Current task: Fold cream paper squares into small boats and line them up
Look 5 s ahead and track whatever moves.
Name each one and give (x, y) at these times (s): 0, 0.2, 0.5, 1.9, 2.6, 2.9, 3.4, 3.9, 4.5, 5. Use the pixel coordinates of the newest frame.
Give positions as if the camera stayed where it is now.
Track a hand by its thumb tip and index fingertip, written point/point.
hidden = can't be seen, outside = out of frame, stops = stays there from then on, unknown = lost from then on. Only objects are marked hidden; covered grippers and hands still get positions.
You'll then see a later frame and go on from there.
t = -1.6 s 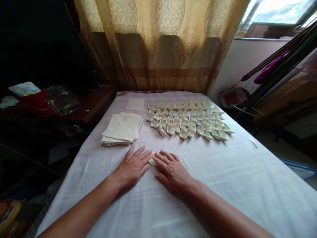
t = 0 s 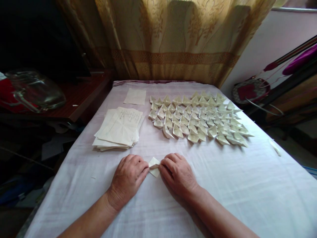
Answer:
folded cream paper: (155, 167) (155, 166) (154, 166) (153, 166) (155, 166) (154, 166) (154, 166) (155, 166) (156, 166) (162, 162)
left hand: (148, 168)/(148, 170) (148, 166)/(147, 169) (148, 164)/(146, 167) (147, 165)/(154, 160) (149, 164)/(153, 161) (149, 163)/(153, 160) (150, 162)/(153, 160) (149, 162)/(152, 159) (150, 163)/(154, 161) (160, 163)/(156, 164)
right hand: (160, 164)/(161, 169) (161, 163)/(163, 168) (160, 163)/(161, 167) (157, 163)/(160, 165) (160, 163)/(159, 164) (159, 162)/(159, 163) (158, 163)/(159, 163) (162, 162)/(160, 163) (167, 160)/(163, 158) (164, 163)/(161, 166)

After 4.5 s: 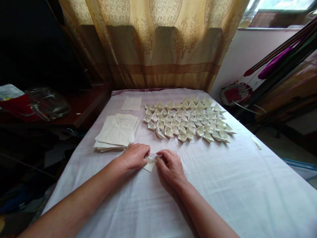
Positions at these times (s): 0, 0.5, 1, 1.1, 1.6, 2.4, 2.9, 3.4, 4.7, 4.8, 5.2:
folded cream paper: (150, 163) (154, 158) (146, 171) (146, 172) (146, 169) (145, 169) (147, 169) (147, 167) (148, 167) (148, 167) (151, 161)
left hand: (145, 160)/(148, 158) (152, 159)/(149, 160) (142, 174)/(144, 176) (142, 178)/(144, 176) (140, 174)/(141, 176) (141, 172)/(143, 167) (142, 172)/(145, 167) (146, 168)/(145, 167) (144, 169)/(145, 166) (146, 169)/(145, 167) (151, 158)/(147, 154)
right hand: (159, 158)/(156, 156) (155, 160)/(153, 163) (149, 173)/(147, 174) (150, 174)/(146, 175) (150, 168)/(152, 170) (148, 167)/(154, 167) (151, 165)/(152, 167) (151, 167)/(152, 166) (150, 168)/(151, 167) (150, 168)/(151, 167) (156, 163)/(153, 160)

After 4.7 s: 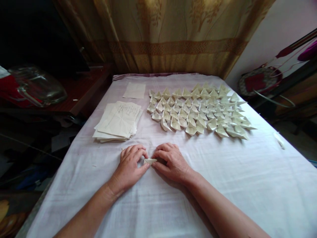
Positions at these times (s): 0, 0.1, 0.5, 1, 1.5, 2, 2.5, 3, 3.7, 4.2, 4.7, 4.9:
folded cream paper: (150, 161) (150, 161) (154, 155) (154, 150) (153, 151) (153, 152) (152, 151) (152, 149) (153, 153) (156, 155) stops
left hand: (145, 162)/(147, 160) (148, 163)/(147, 161) (154, 152)/(150, 148) (152, 155)/(153, 146) (150, 156)/(154, 147) (150, 155)/(153, 150) (151, 153)/(156, 151) (154, 153)/(155, 154) (157, 158)/(156, 152) (157, 161)/(158, 158) (157, 160)/(154, 164) (157, 161)/(154, 166)
right hand: (153, 162)/(153, 161) (152, 162)/(154, 162) (159, 157)/(156, 154) (161, 152)/(159, 152) (160, 151)/(158, 153) (158, 155)/(155, 154) (161, 155)/(153, 152) (158, 156)/(150, 154) (160, 153)/(158, 148) (160, 152)/(159, 156) (159, 155)/(157, 156) (158, 155)/(158, 161)

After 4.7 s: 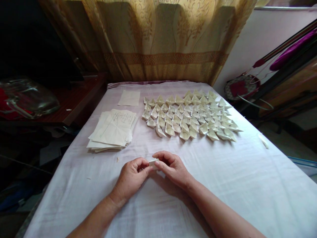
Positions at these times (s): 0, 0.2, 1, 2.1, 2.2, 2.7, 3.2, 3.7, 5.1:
folded cream paper: (153, 162) (153, 164) (153, 167) (152, 160) (152, 161) (152, 164) (151, 167) (151, 155) (152, 160)
left hand: (154, 168)/(151, 171) (154, 168)/(151, 173) (155, 170)/(153, 181) (155, 164)/(149, 169) (155, 165)/(149, 170) (156, 169)/(152, 169) (152, 164)/(149, 169) (144, 157)/(143, 157) (150, 161)/(148, 163)
right hand: (155, 162)/(154, 163) (154, 163)/(155, 169) (153, 161)/(157, 169) (152, 163)/(158, 173) (153, 164)/(155, 173) (154, 161)/(156, 167) (153, 163)/(154, 168) (159, 154)/(159, 159) (152, 162)/(156, 165)

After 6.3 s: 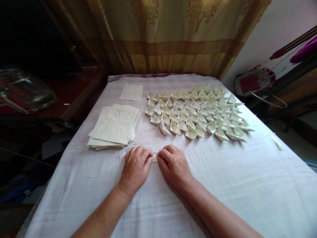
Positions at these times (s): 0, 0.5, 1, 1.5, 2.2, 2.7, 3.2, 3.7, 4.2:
left hand: (150, 158)/(151, 159) (150, 158)/(151, 157) (153, 155)/(151, 156) (149, 156)/(149, 157) (148, 159)/(144, 159) (147, 159)/(145, 156) (148, 160)/(147, 160) (151, 161)/(149, 159) (151, 163)/(151, 160)
right hand: (158, 156)/(158, 158) (155, 157)/(158, 158) (161, 156)/(161, 157) (159, 158)/(160, 155) (154, 158)/(157, 159) (154, 154)/(154, 154) (158, 161)/(157, 156) (160, 160)/(159, 160) (158, 164)/(156, 161)

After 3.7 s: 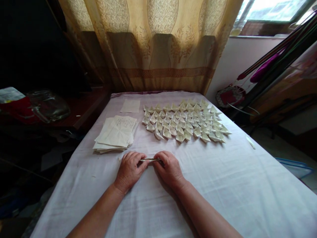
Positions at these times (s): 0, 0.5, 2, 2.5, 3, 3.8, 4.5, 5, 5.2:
left hand: (147, 161)/(146, 160) (147, 161)/(147, 160) (148, 164)/(150, 165) (150, 163)/(150, 164) (150, 160)/(148, 164) (150, 163)/(149, 164) (148, 165)/(152, 161) stops
right hand: (156, 161)/(154, 161) (153, 162)/(151, 160) (155, 159)/(153, 162) (155, 160)/(154, 162) (156, 161)/(152, 163) (152, 167)/(149, 164) stops

